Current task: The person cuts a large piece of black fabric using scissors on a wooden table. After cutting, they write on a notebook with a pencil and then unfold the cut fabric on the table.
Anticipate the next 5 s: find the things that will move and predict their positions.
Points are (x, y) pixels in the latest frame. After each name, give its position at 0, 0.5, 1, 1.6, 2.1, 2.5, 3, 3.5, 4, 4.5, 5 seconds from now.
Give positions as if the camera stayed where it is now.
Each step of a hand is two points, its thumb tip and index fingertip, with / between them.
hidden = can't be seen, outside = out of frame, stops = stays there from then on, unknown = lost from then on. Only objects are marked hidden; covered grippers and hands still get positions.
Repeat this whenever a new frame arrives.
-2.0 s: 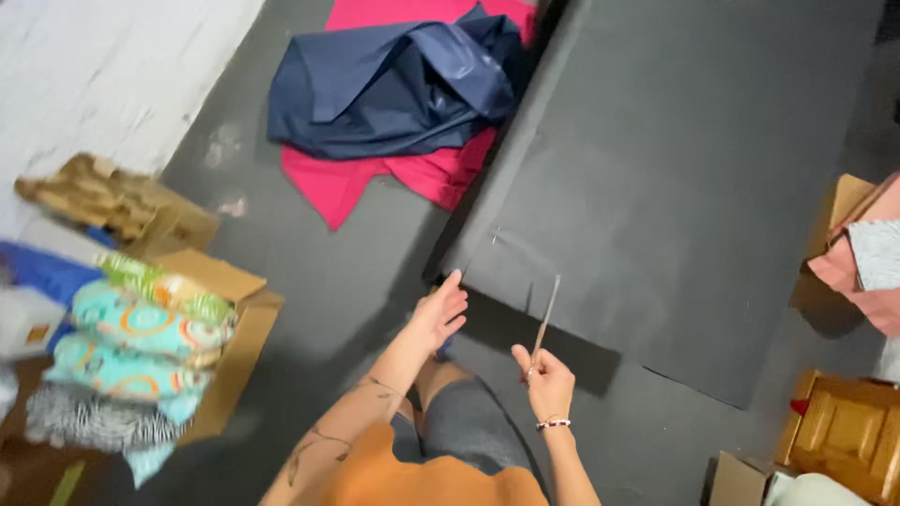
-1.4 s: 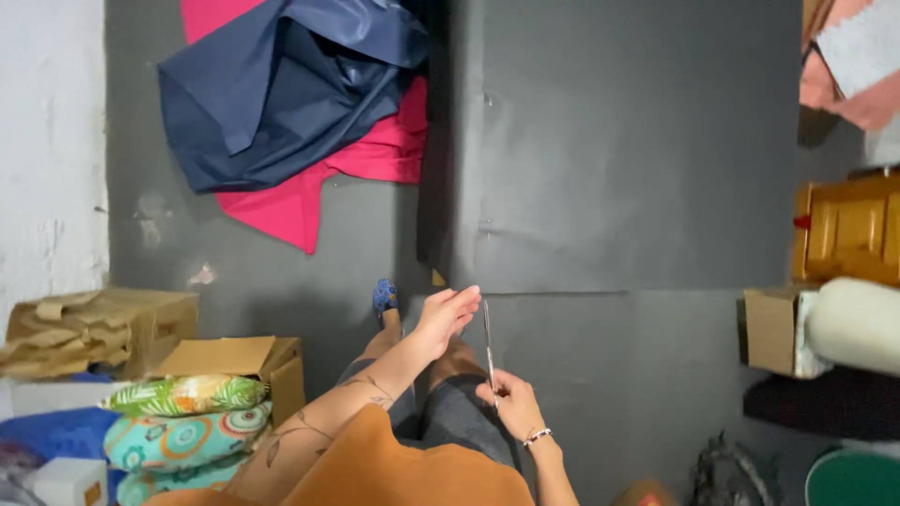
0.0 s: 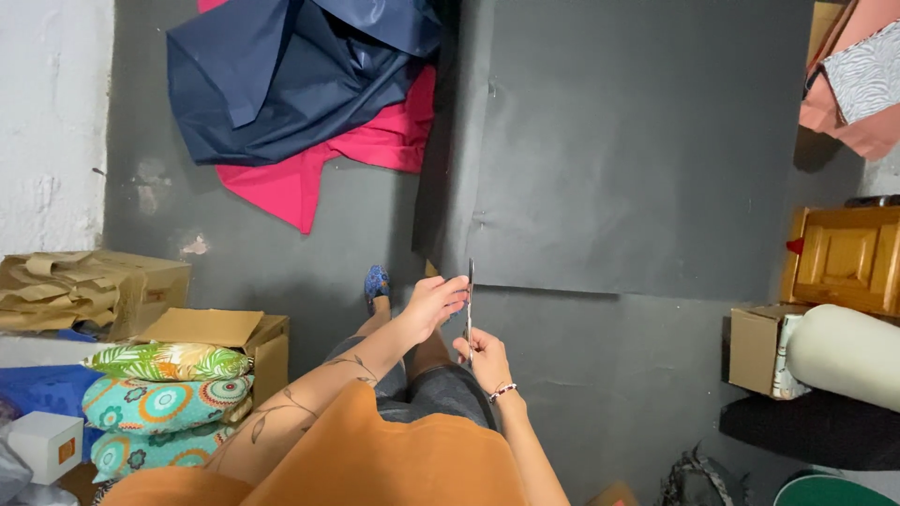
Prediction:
metal scissors: (470, 311) (475, 323) (469, 307) (468, 305) (469, 290) (474, 270) (475, 260) (477, 249) (479, 252) (476, 231) (476, 213)
large black fabric sheet: (622, 143) (620, 143) (619, 147) (623, 149) (622, 149) (616, 147) (619, 146) (632, 132) (643, 126) (634, 121) (620, 111)
left hand: (469, 280)/(461, 283) (458, 273)/(444, 277) (470, 278)/(461, 283) (472, 276)/(458, 280) (471, 285)/(456, 286) (468, 288)/(464, 292) (464, 291)/(457, 291) (467, 292)/(460, 292) (454, 292)/(451, 301) stops
right hand: (450, 339)/(460, 357) (457, 352)/(467, 370) (449, 335)/(456, 354) (446, 331)/(461, 354) (447, 316)/(460, 341) (450, 299)/(462, 325) (454, 287)/(469, 313) (458, 278)/(470, 304) (468, 277)/(470, 303) (458, 255)/(465, 288) (459, 236)/(464, 270)

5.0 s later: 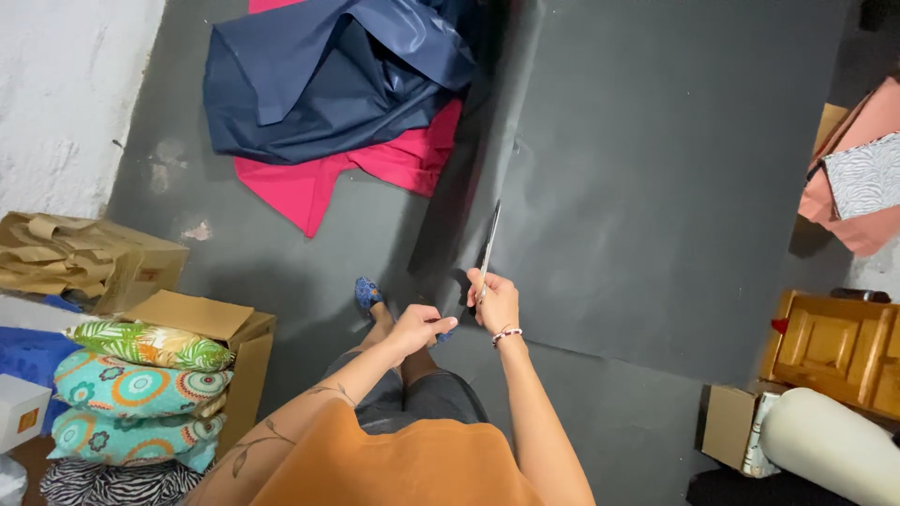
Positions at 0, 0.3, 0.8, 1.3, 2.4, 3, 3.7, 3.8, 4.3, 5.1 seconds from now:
metal scissors: (488, 250) (491, 243) (493, 223) (496, 205) (505, 165) (513, 147) (518, 112) (518, 105) (528, 81) (540, 50)
left hand: (452, 324)/(445, 332) (453, 326)/(444, 332) (450, 327)/(442, 331) (450, 327)/(443, 332) (302, 266)/(312, 264) (366, 172)/(368, 174) (356, 126)/(358, 128) (357, 122)/(359, 125) (345, 118)/(346, 121) (340, 115)/(342, 118)
right hand: (468, 269)/(467, 302) (465, 265)/(473, 297) (469, 249)/(475, 278) (475, 225)/(478, 258) (488, 186)/(494, 217) (495, 166)/(496, 190) (494, 130)/(499, 157) (497, 125)/(500, 149) (507, 103)/(507, 128) (518, 75)/(519, 96)

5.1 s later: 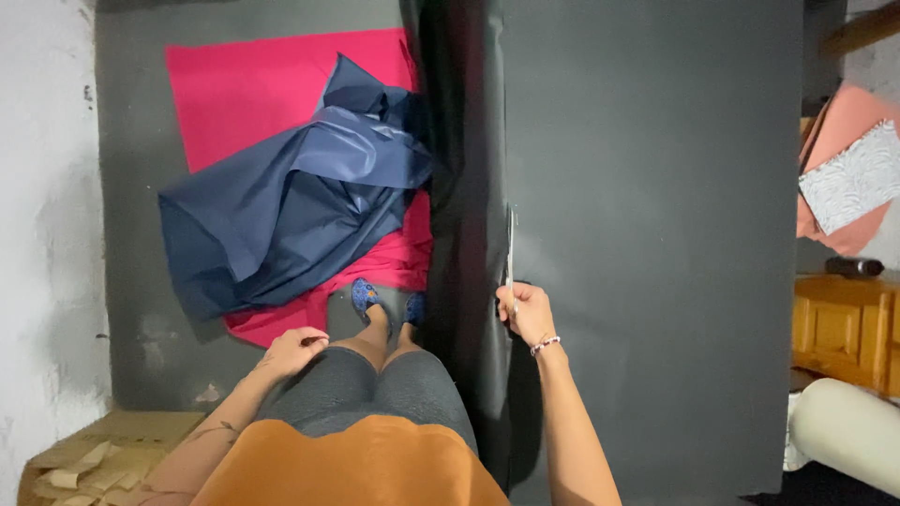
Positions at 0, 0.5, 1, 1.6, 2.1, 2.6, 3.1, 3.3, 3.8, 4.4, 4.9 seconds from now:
metal scissors: (510, 260) (512, 236) (513, 216) (515, 205) (510, 173) (511, 146) (512, 127) (514, 113) (513, 84) (513, 58) (514, 29)
large black fabric sheet: (616, 239) (616, 239) (616, 239) (619, 151) (622, 131) (624, 114) (627, 101) (627, 97) (623, 79) (623, 46) (622, 33)
left hand: (327, 340)/(328, 333) (375, 278)/(385, 270) (434, 253)/(446, 240) (472, 118)/(480, 157) (466, 118)/(478, 156) (467, 119)/(481, 158) (467, 121)/(482, 159) stops
right hand: (495, 290)/(503, 314) (497, 263)/(505, 290) (498, 241)/(509, 267) (504, 230)/(510, 253) (496, 197)/(501, 222) (494, 170)/(503, 202) (494, 152)/(505, 177) (497, 137)/(506, 163) (497, 110)/(507, 136) (500, 83)/(507, 113) (499, 53)/(509, 87)

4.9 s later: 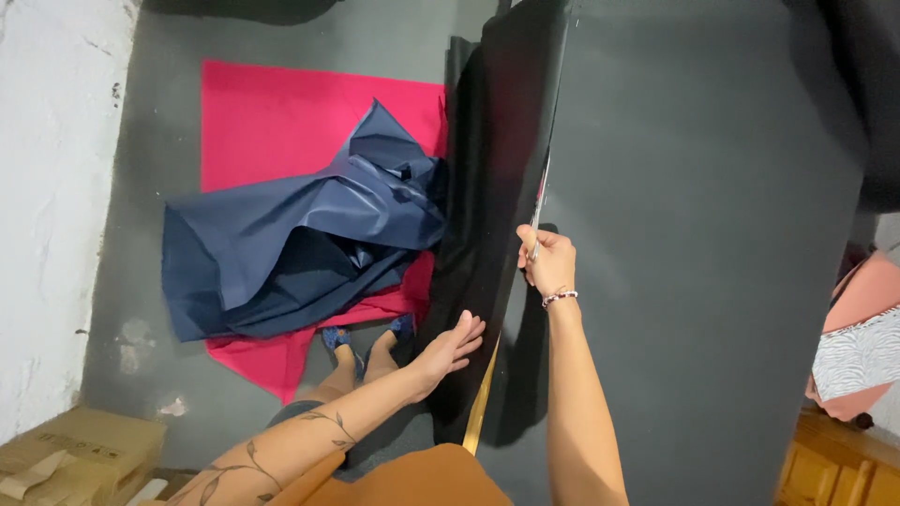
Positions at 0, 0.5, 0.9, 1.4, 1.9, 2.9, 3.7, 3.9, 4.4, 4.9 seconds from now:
metal scissors: (539, 205) (542, 188) (544, 174) (546, 150) (551, 129) (567, 131) (615, 354) (608, 404) (616, 432) (602, 455)
large black fabric sheet: (647, 253) (647, 244) (644, 242) (642, 233) (666, 203) (665, 205) (657, 305) (642, 330) (626, 351) (617, 359)
left hand: (468, 309)/(478, 320) (467, 308)/(478, 321) (466, 309)/(477, 321) (461, 313)/(475, 319) (459, 311)/(475, 318) (466, 307)/(473, 313) (491, 399)/(471, 355) (477, 439)/(452, 392) (471, 416)/(445, 423) (452, 399)/(421, 410)
right hand: (518, 225)/(521, 260) (522, 209)/(528, 245) (525, 193)/(528, 229) (530, 169)/(531, 210) (531, 142)/(537, 188) (536, 152)/(555, 194) (590, 366)/(624, 369) (584, 411)/(623, 411) (584, 435)/(599, 456) (570, 462)/(595, 482)

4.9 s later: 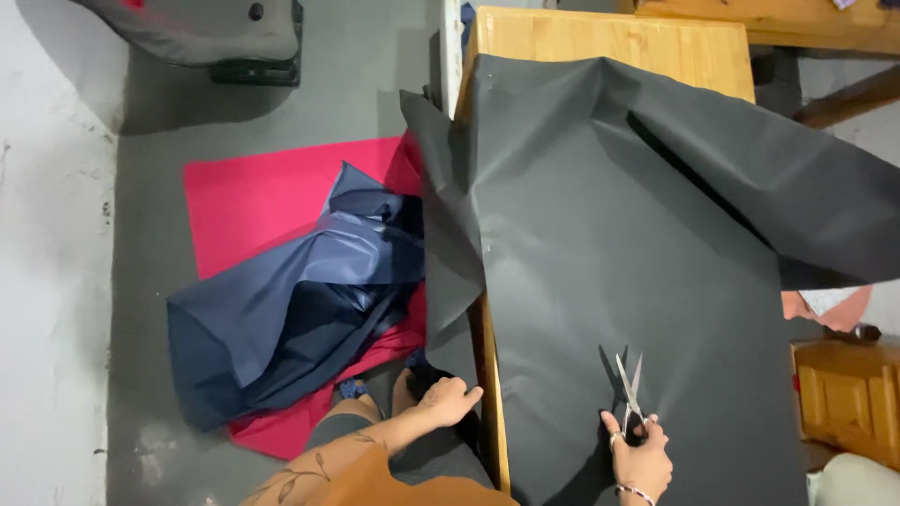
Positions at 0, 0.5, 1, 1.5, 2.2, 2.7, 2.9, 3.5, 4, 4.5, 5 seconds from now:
metal scissors: (631, 401) (611, 319) (652, 288) (754, 148) (739, 131) (721, 224) (733, 241) (522, 346) (509, 327) (510, 322) (508, 306)
large black fabric sheet: (619, 316) (621, 304) (625, 294) (631, 244) (617, 215) (612, 243) (624, 265) (626, 288) stops
left hand: (481, 388)/(456, 408) (476, 392)/(439, 402) (536, 281)/(513, 289) (561, 174)/(562, 134) (573, 154)/(567, 93) (552, 242)/(554, 201) (521, 296)/(490, 249) (503, 338)/(488, 321) (503, 337)/(489, 328) (505, 338)/(490, 330) (497, 338)/(484, 330)
right hand: (604, 415)/(634, 430) (580, 340)/(588, 344) (614, 298)/(628, 311) (726, 164)/(757, 178) (713, 144)/(763, 143) (695, 233)/(727, 232) (705, 252)/(741, 248) (525, 377)/(524, 386) (496, 352)/(502, 372) (495, 348)/(509, 371) (494, 331)/(502, 350)

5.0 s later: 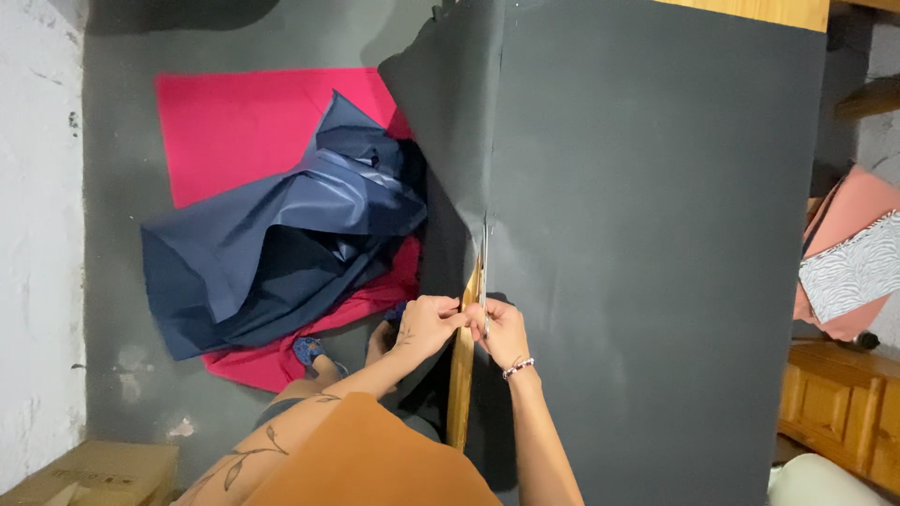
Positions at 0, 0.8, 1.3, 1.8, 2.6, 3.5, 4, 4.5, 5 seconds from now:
metal scissors: (484, 281) (489, 246) (495, 227) (495, 209) (496, 186) (496, 178) (499, 153) (497, 145) (499, 130)
right hand: (465, 307)/(471, 328) (470, 262)/(479, 295) (475, 244)/(484, 277) (474, 225)/(487, 262) (485, 201)/(486, 240) (476, 195)/(483, 230) (484, 166)/(485, 213) (480, 161)/(484, 200) (480, 144)/(492, 188)

